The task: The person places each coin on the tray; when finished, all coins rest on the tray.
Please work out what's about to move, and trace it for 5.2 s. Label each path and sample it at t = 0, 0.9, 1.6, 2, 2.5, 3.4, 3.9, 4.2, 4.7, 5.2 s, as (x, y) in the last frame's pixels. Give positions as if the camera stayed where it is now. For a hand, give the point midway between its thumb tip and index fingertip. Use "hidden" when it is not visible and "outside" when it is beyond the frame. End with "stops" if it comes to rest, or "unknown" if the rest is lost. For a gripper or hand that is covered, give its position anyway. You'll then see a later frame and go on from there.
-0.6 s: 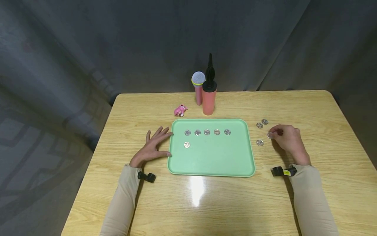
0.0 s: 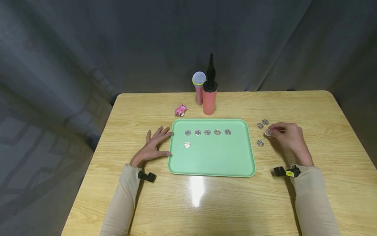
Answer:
silver coin: (267, 133) (249, 133) (228, 135) (219, 137) (207, 138) (198, 143) stops
right hand: (273, 131) (253, 129) (232, 133) (222, 134) (209, 136) (199, 143) (198, 144) (198, 144) (203, 139) (217, 134)

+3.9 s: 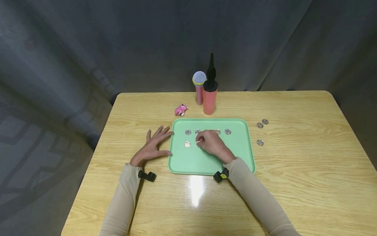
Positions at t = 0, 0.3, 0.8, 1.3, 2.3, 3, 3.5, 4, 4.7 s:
right hand: (198, 144) (199, 144) (203, 138) (217, 133) (255, 130) (270, 137) (267, 139) (264, 141) (267, 142)

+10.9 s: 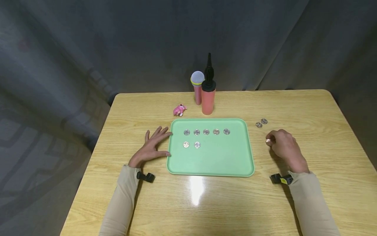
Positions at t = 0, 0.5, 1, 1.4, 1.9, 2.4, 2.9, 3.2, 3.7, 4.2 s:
silver coin: (268, 140) (269, 142) (268, 139) (262, 135) (250, 132) (235, 133) (219, 135) (212, 139) (209, 142) (207, 144)
right hand: (271, 142) (272, 141) (272, 136) (267, 133) (254, 131) (240, 130) (222, 133) (214, 137) (209, 142) (209, 144)

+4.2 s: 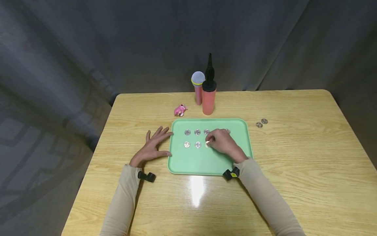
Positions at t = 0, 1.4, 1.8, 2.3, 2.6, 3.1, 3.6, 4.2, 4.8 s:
right hand: (210, 144) (229, 130) (245, 125) (259, 121) (262, 121) (261, 123) (261, 123) (264, 129) (265, 130)

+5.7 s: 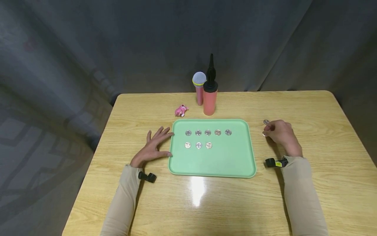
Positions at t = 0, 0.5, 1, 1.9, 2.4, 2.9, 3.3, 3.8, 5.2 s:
silver coin: (264, 134) (266, 134) (263, 131) (245, 133) (234, 136) (225, 139) (220, 142) (219, 144) (219, 145)
right hand: (269, 133) (270, 132) (267, 129) (249, 131) (238, 133) (228, 137) (224, 141) (221, 144) (239, 131)

